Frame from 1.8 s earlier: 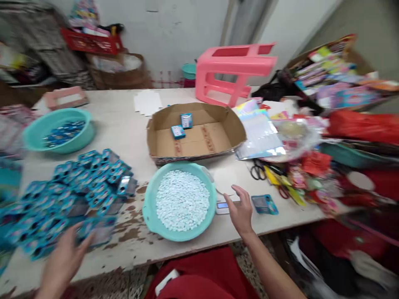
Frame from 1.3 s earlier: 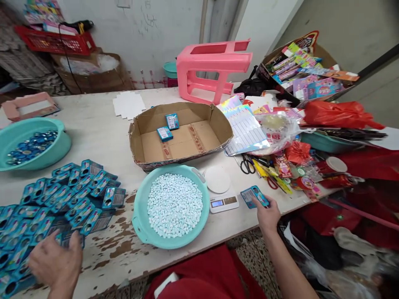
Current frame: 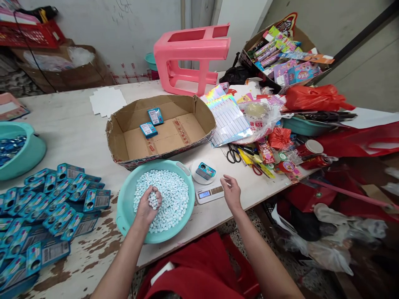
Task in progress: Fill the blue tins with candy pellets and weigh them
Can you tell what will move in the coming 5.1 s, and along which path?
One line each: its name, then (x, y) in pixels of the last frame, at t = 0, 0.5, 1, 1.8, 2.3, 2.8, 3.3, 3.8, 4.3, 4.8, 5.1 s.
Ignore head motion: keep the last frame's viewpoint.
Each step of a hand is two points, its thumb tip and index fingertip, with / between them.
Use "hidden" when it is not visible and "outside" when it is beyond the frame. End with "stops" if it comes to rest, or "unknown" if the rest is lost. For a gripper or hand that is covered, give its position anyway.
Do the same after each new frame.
blue candy tin: (206, 172) (205, 170) (178, 192) (209, 169) (208, 170) (208, 170) (192, 178) (181, 182) (82, 245) (78, 233) (80, 238)
blue candy tin: (148, 130) (148, 130) (148, 130) (148, 130) (148, 130) (148, 130) (148, 130) (148, 130) (148, 130) (145, 133) (153, 139)
left hand: (154, 186)/(156, 191) (151, 177)/(153, 186) (152, 169)/(157, 180) (163, 189)/(162, 186) (166, 189)/(165, 189) (166, 193)/(165, 192) (159, 177)/(170, 177) (167, 194)/(162, 175) (75, 245)/(69, 245) (91, 237)/(82, 230) (152, 186)/(147, 179)
right hand: (223, 180)/(224, 176) (203, 175)/(207, 166) (175, 197)/(176, 186) (209, 171)/(213, 165) (234, 176)/(234, 173) (219, 177)/(223, 170) (197, 183)/(198, 173) (184, 189)/(185, 180) (148, 134)/(154, 127) (136, 136)/(141, 129) (147, 150)/(143, 123)

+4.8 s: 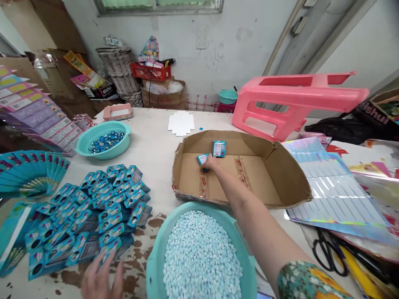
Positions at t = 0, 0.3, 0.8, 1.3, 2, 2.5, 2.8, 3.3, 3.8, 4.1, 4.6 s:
blue candy tin: (203, 160) (223, 181) outside outside (228, 292) (226, 288) (229, 293) (224, 285) (243, 292) (240, 291) (223, 296)
left hand: (124, 269)/(122, 252) (199, 238)/(195, 221) (221, 280)/(218, 271) (220, 276)/(214, 270) (221, 263)/(217, 271) (221, 261)/(219, 269) (217, 261)/(217, 268) (221, 267)/(221, 267) (225, 292)/(216, 275) (211, 267)/(206, 266) (207, 265)/(206, 267)
right hand: (198, 163)/(204, 157) (226, 205)/(226, 165) outside/(326, 298) outside outside outside/(231, 293) outside/(232, 293) outside/(229, 288) outside/(250, 290) outside/(247, 290) outside/(224, 294)

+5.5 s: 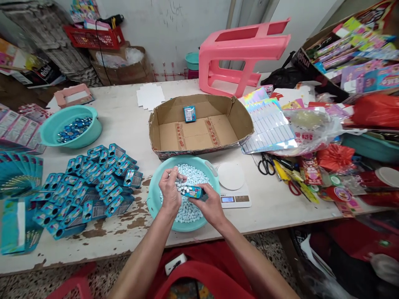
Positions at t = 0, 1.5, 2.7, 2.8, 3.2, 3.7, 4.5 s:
blue candy tin: (192, 192) (210, 186) (234, 173) stops
blue candy tin: (190, 114) (190, 114) (204, 114) (215, 116) (267, 177) (244, 199) (197, 194)
left hand: (177, 168)/(178, 175) (180, 173)/(178, 171) (202, 114)/(198, 110) (213, 118)/(209, 112) (218, 164)/(216, 165) (205, 189)/(203, 186) (184, 170)/(183, 173)
right hand: (190, 197)/(194, 188) (213, 190)/(217, 178) (274, 179)/(276, 176) (275, 174)/(276, 170) (261, 183)/(263, 176) (243, 199)/(246, 193) (192, 197)/(196, 189)

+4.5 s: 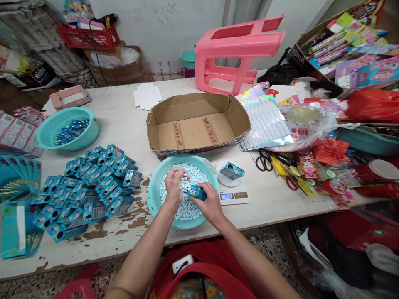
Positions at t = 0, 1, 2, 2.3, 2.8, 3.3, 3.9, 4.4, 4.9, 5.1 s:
blue candy tin: (196, 192) (199, 188) (201, 188) (201, 189) (202, 187) (206, 191) (206, 191) (206, 191) (218, 192) (239, 195)
left hand: (182, 169)/(182, 172) (186, 168)/(188, 173) (184, 173)/(184, 176) (183, 167)/(183, 173) (186, 166)/(185, 171) (191, 167)/(190, 173) (188, 166)/(189, 172) (194, 170)/(194, 175) (183, 182)/(182, 184) (185, 173)/(183, 175)
right hand: (191, 196)/(195, 187) (194, 193)/(198, 185) (197, 193)/(199, 185) (196, 194)/(198, 186) (196, 195)/(198, 186) (199, 196)/(201, 187) (199, 197)/(202, 188) (199, 196)/(201, 188) (208, 201)/(213, 189) (226, 205)/(230, 194)

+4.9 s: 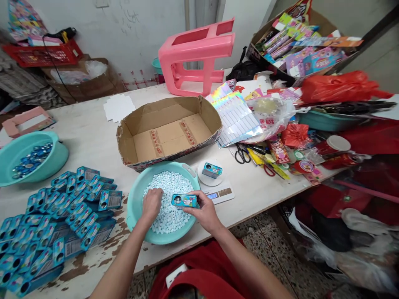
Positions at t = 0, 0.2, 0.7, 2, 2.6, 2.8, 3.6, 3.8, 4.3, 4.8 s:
blue candy tin: (185, 201) (201, 202) (239, 203) (242, 206) (245, 205) (245, 204) (244, 204) (246, 207) (241, 201) (236, 197)
left hand: (163, 193)/(162, 195) (163, 183)/(162, 185) (209, 165)/(212, 167) (175, 193)/(175, 193) (203, 169)/(206, 170) (209, 166)/(213, 166) (195, 173)/(196, 173) (201, 169)/(202, 168) (215, 172)/(219, 164) (176, 198)/(176, 197)
right hand: (184, 209)/(188, 196) (201, 210)/(205, 197) (239, 206)/(243, 199) (243, 209)/(250, 202) (246, 208)/(252, 202) (246, 206)/(252, 201) (244, 207)/(250, 201) (246, 209)/(252, 203) (242, 203)/(248, 198) (237, 198)/(243, 193)

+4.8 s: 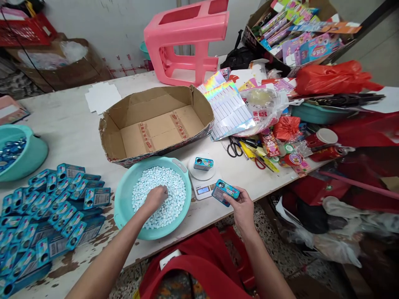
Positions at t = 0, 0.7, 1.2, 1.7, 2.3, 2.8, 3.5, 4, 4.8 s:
blue candy tin: (85, 232) (85, 232) (85, 232) (89, 231) (98, 228) stops
blue candy tin: (203, 164) (207, 163) (182, 157) (75, 230) (70, 226) (77, 233) stops
blue candy tin: (226, 193) (227, 193) (214, 166) (207, 165) (207, 165) (207, 165) (179, 185) (172, 188) (205, 166)
left hand: (166, 194)/(166, 193) (201, 160)/(205, 159) (180, 164)/(176, 155) (88, 231)/(73, 235) (106, 216)/(99, 214) (170, 205)/(171, 201) (143, 172)/(145, 184) (149, 169)/(157, 171) (175, 195)/(173, 198)
right hand: (226, 194)/(233, 188) (228, 195)/(234, 189) (214, 170)/(219, 165) (226, 175)/(229, 170) (221, 185)/(224, 182) (218, 179)/(220, 175) (179, 191)/(182, 180) (170, 195)/(171, 184) (205, 167)/(211, 159)

